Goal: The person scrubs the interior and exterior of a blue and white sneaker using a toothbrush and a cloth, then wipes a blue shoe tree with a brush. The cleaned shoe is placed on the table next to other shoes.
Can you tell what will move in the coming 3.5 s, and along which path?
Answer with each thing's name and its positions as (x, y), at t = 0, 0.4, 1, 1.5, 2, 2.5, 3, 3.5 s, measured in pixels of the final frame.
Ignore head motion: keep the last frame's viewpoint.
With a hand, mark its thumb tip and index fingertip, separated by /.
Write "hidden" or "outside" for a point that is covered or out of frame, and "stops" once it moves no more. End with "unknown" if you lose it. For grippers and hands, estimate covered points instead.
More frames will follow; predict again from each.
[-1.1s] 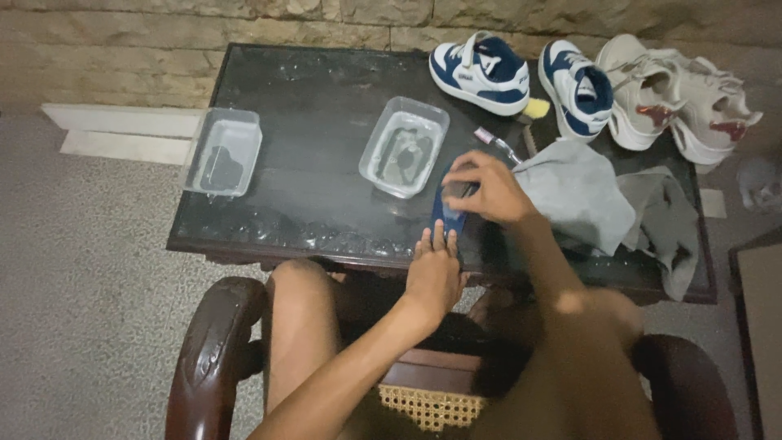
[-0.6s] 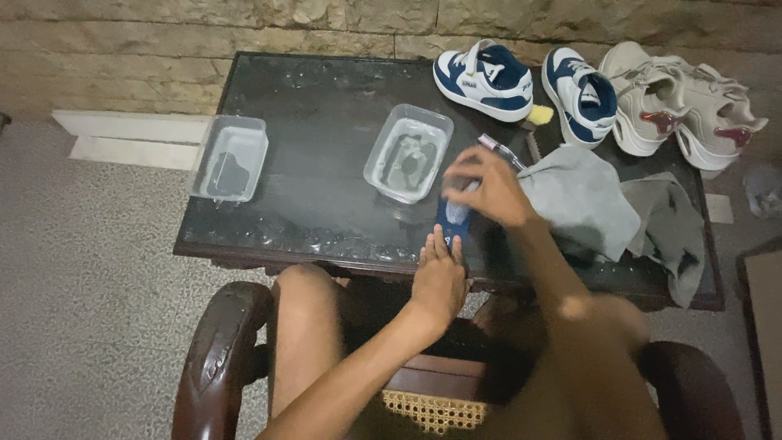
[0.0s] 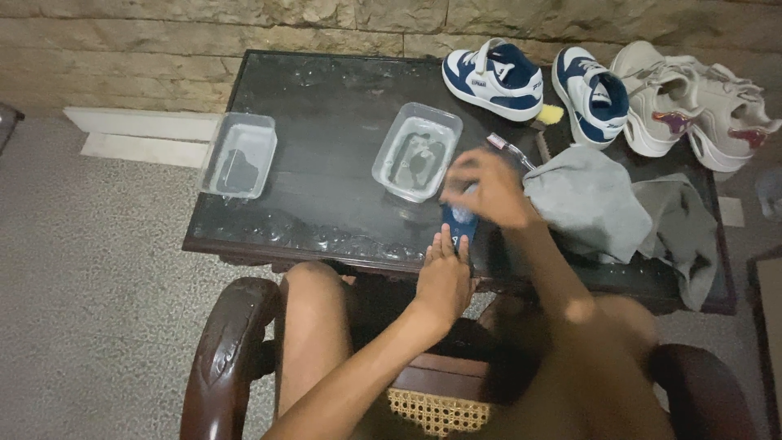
small dark scrubbing brush: (462, 183) (480, 159) (464, 188) (488, 188) (489, 184) (475, 178) stops
right hand: (441, 196)/(447, 180) (464, 166)/(473, 150) (449, 201)/(450, 183) (472, 205)/(471, 186) (470, 202)/(476, 183) (460, 191)/(468, 171) stops

